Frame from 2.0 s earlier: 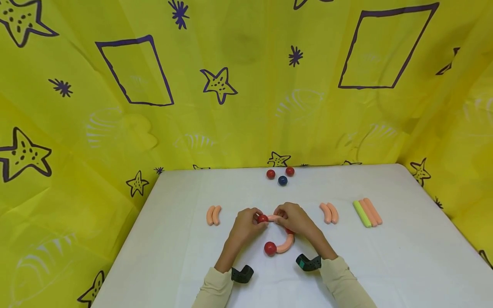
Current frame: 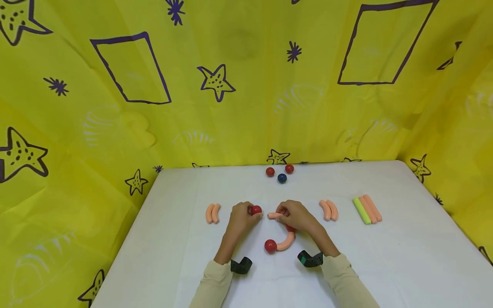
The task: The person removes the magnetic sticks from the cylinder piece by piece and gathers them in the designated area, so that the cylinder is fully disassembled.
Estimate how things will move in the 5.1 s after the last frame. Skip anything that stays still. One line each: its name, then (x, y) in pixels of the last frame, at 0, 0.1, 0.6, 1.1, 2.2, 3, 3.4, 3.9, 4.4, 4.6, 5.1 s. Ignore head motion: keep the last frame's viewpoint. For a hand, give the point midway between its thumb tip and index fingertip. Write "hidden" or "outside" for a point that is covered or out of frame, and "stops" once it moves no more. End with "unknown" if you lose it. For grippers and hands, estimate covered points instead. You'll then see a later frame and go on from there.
red magnetic ball: (256, 210) (256, 205) (259, 180) stops
curved peach magnetic stick: (277, 216) (277, 216) (278, 215) (278, 216) (278, 216) (277, 216) (278, 216) (272, 215) (262, 219) stops
red magnetic ball: (291, 228) (291, 228) (291, 228) (291, 228) (291, 228) (291, 228) (290, 223) (287, 219) (276, 214) stops
curved peach magnetic stick: (287, 244) (287, 244) (287, 244) (287, 244) (287, 244) (287, 244) (287, 243) (288, 239) (288, 230) stops
red magnetic ball: (270, 246) (270, 246) (270, 246) (270, 246) (270, 246) (270, 246) (270, 246) (274, 245) (285, 242) stops
left hand: (262, 212) (262, 207) (265, 182) (267, 177) (266, 179) (262, 183) (261, 196) (260, 206) (264, 210) (267, 214) (267, 218)

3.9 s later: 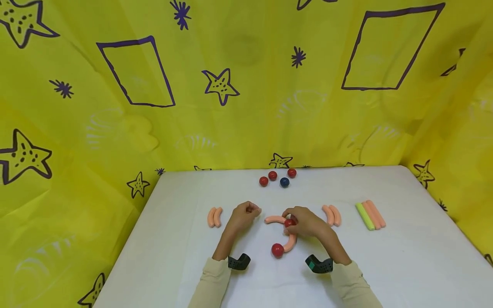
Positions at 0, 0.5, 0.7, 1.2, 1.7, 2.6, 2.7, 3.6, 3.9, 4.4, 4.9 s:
curved peach magnetic stick: (275, 219) (264, 223) (263, 225) (263, 222) (263, 222) (262, 222) (262, 221) (209, 205) (202, 210) (202, 216) (201, 217)
red magnetic ball: (290, 223) (278, 218) stops
curved peach magnetic stick: (290, 244) (291, 235) stops
red magnetic ball: (277, 250) (287, 247) stops
left hand: (263, 210) (267, 214) (269, 218) (270, 222) (270, 222) (270, 223) (269, 222) (216, 202) (205, 206) (205, 212) (204, 211)
right hand: (287, 226) (280, 219) stops

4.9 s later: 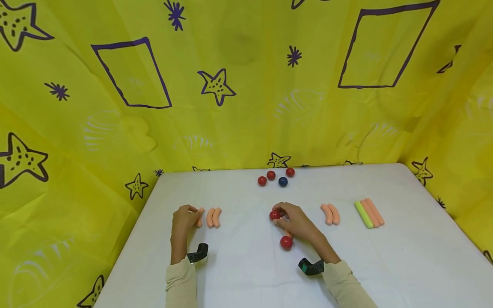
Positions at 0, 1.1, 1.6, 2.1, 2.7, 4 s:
curved peach magnetic stick: (287, 231) (287, 231) (286, 227) (286, 227) (281, 220) (280, 219)
red magnetic ball: (287, 242) (287, 242) (287, 242) (287, 242) (295, 235) (296, 236)
left hand: (202, 212) (206, 210) (220, 199) (262, 213) (272, 220) (272, 221)
right hand: (277, 216) (277, 217) (280, 218) (285, 224) (279, 219) (281, 220)

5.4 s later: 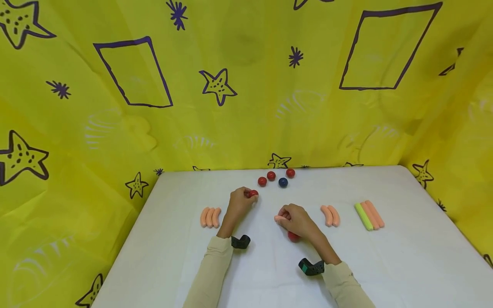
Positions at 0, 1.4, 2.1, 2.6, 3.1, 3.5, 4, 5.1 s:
red magnetic ball: (253, 194) (252, 182) stops
curved peach magnetic stick: (280, 219) (281, 219) (282, 217) (288, 214) (287, 207) (288, 208) stops
red magnetic ball: (293, 236) (294, 236) (291, 235) (279, 225) (274, 216) (274, 212) stops
left hand: (258, 196) (256, 183) (252, 187) (258, 199) (268, 208) (276, 213) stops
right hand: (281, 219) (282, 220) (283, 218) (292, 208) (292, 207) (291, 209) (289, 210) (287, 211)

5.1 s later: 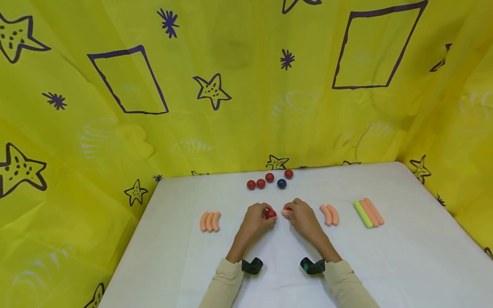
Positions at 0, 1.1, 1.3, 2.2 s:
red magnetic ball: (270, 214) (269, 194) (271, 191) (272, 185)
left hand: (277, 216) (274, 195) (276, 192) (276, 184)

